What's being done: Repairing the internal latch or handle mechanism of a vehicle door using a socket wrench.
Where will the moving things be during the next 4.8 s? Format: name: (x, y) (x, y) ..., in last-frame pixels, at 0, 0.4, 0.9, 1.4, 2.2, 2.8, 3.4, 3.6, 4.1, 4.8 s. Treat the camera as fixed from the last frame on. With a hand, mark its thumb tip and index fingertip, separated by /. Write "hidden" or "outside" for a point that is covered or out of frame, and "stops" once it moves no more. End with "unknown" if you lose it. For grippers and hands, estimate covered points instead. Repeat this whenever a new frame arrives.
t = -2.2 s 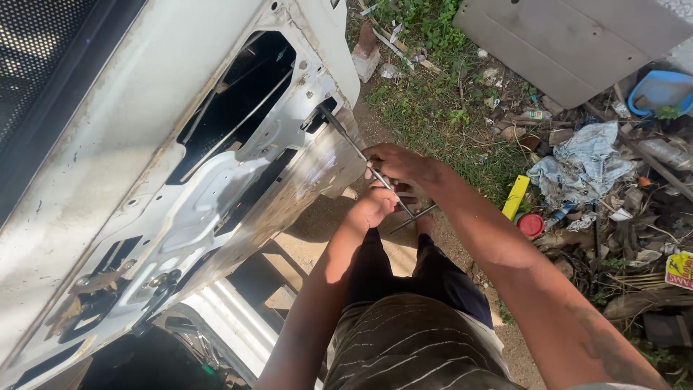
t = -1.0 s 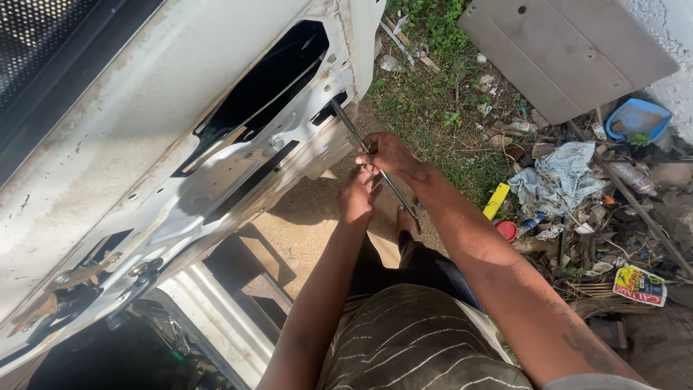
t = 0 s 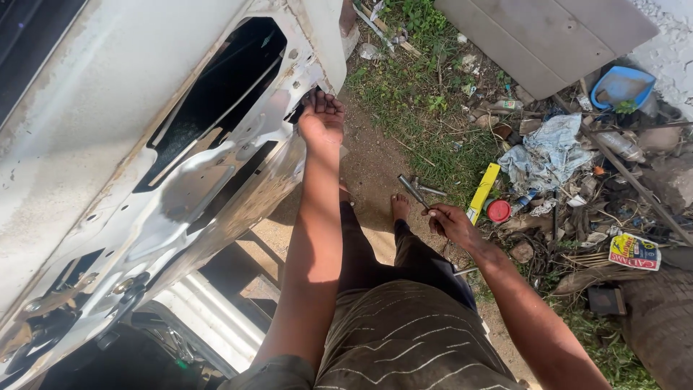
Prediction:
T-handle socket wrench: (435, 219) (435, 221) (435, 230) (435, 233) (412, 210) (356, 271) (441, 255) (485, 274) (460, 304) (516, 299)
small black door fitting with bolt: hidden hidden (301, 91) (297, 95) (369, 214) (345, 300) (154, 370) (150, 372) (139, 374) hidden
left hand: (305, 96)/(314, 90) (299, 90)/(305, 89) (297, 90)/(302, 87) (290, 92)/(297, 87) (376, 215)/(377, 207) (339, 302)/(336, 296) (158, 365)/(155, 364) (164, 350)/(161, 348) (147, 362)/(142, 366) (190, 217)/(209, 192)
right hand: (432, 210)/(422, 213) (433, 216)/(424, 219) (430, 225)/(423, 228) (430, 227)/(424, 232) (395, 214)/(392, 205) (349, 291)/(343, 282) (422, 263)/(420, 256) (464, 275)/(464, 267) (434, 302)/(438, 292) (492, 296)/(489, 289)

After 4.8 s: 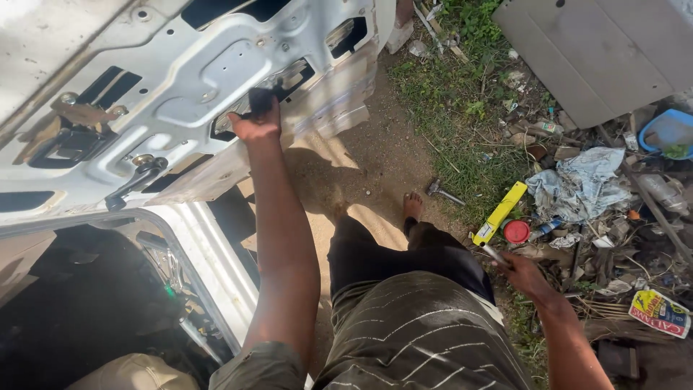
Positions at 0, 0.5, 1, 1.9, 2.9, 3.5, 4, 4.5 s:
T-handle socket wrench: (518, 273) (509, 291) (494, 267) (337, 73) (354, 71) (352, 76) (360, 62) (364, 50)
left hand: (228, 108)/(250, 92) (232, 112)/(259, 106) (240, 111)/(264, 100) (228, 104)/(250, 96) (241, 105)/(250, 100) (243, 102)/(252, 96) (243, 101)/(253, 97) (247, 96)/(256, 94)
right hand: (493, 265)/(491, 261) (490, 283)/(490, 284) (474, 258)/(472, 256) (323, 69)/(327, 29) (345, 68)/(339, 35) (345, 68)/(339, 39) (350, 49)/(362, 23) (356, 29)/(360, 27)

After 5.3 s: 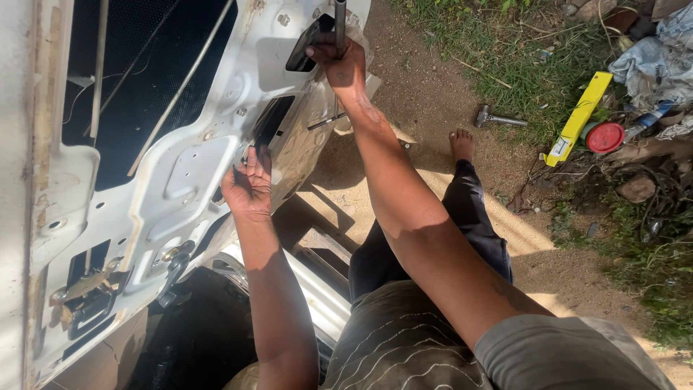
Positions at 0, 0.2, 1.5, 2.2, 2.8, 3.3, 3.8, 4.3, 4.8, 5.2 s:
T-handle socket wrench: (340, 60) (339, 60) (336, 54) (386, 129) (344, 280) (323, 256) (355, 167) (356, 145) (505, 102) (555, 135)
left hand: (229, 163)/(241, 152) (231, 165)/(243, 155) (244, 199)/(253, 193) (316, 263)/(316, 255) (355, 370)/(340, 324) (350, 315)/(354, 302) (403, 245)/(395, 234) (432, 221)/(405, 206) (232, 105)/(153, 71) (241, 74)/(223, 33)
right hand: (309, 50)/(314, 37) (308, 48)/(314, 42) (306, 44)/(316, 34) (354, 119)/(358, 121) (328, 235)/(315, 244) (289, 221)/(275, 192) (318, 103)/(296, 98) (363, 166)/(341, 150) (510, 111)/(490, 100) (561, 150)/(558, 131)

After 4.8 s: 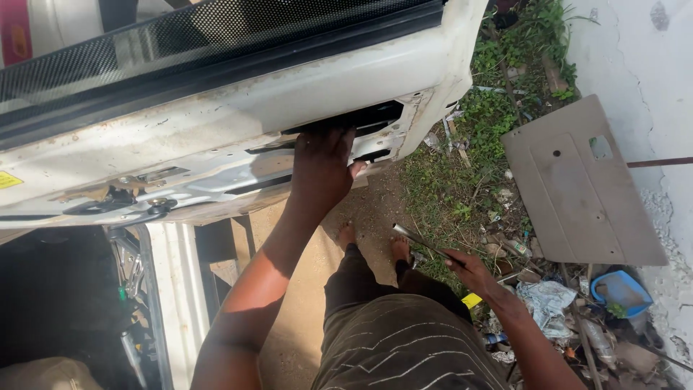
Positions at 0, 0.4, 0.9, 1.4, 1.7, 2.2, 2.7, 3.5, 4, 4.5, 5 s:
T-handle socket wrench: (446, 257) (454, 295) (417, 299) (407, 299) (406, 306) (404, 312) (406, 289) (394, 222) (405, 231) (400, 247) (388, 229)
left hand: (365, 164)/(353, 128) (362, 149)/(368, 128) (378, 171)/(380, 143) (334, 218)/(348, 189) (329, 211)/(341, 174) (326, 206)/(331, 171) (326, 213)/(336, 179) (381, 165)/(386, 171) (389, 159)/(390, 160) (382, 159)/(384, 164) (412, 307)/(395, 270)
right hand: (446, 263)/(439, 251) (454, 305)/(456, 294) (424, 325)/(429, 313) (413, 320)/(415, 307) (410, 325)/(412, 313) (403, 330)/(408, 320) (406, 309)/(411, 298) (412, 269)/(406, 243) (491, 308)/(437, 263) (441, 293)/(412, 263) (404, 288)/(394, 256)

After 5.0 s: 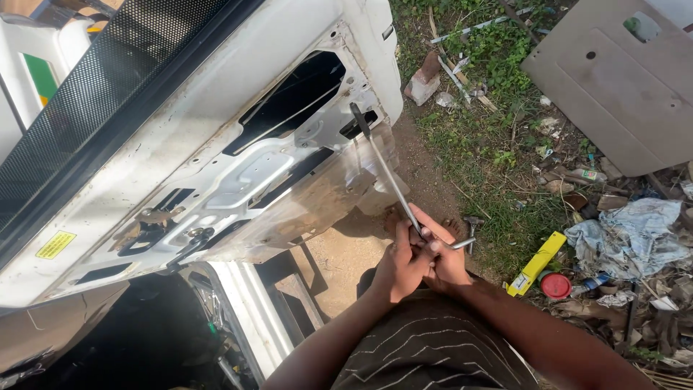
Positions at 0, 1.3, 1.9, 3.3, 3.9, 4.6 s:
T-handle socket wrench: (394, 184) (403, 179) (401, 175) (401, 176) (399, 182) (411, 176)
left hand: (439, 251)/(416, 222) (429, 217)/(442, 232) (445, 211)/(448, 233) (432, 213)/(430, 214) (421, 222)/(435, 200) (439, 201)/(433, 183)
right hand: (428, 236)/(412, 210) (428, 238)/(421, 209) (482, 236)/(463, 240) (447, 265)/(466, 231) (473, 245)/(457, 227) (471, 248)/(460, 222)

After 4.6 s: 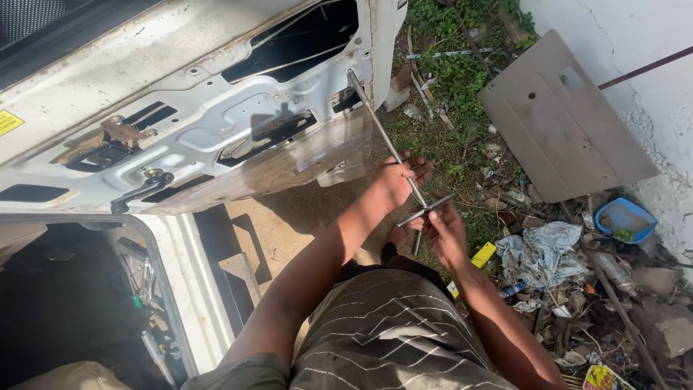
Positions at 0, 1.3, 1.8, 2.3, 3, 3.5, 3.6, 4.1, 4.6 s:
T-handle socket wrench: (390, 144) (381, 149) (382, 151) (383, 152) (382, 155) (395, 163) (402, 171) (455, 182) (255, 235)
left hand: (412, 173)/(409, 155) (382, 160)/(391, 159) (386, 161)/(394, 167) (387, 163)/(398, 171) (381, 164)/(398, 173) (350, 116)/(356, 118) (350, 94)/(359, 95) (355, 90)/(360, 90) (305, 299)/(278, 276)
right hand: (438, 217)/(429, 195) (379, 148)/(377, 149) (370, 150)/(382, 147) (373, 150)/(382, 146) (369, 138)/(377, 140) (386, 151)/(384, 145) (395, 166)/(393, 157) (448, 177)/(447, 176) (248, 210)/(242, 209)

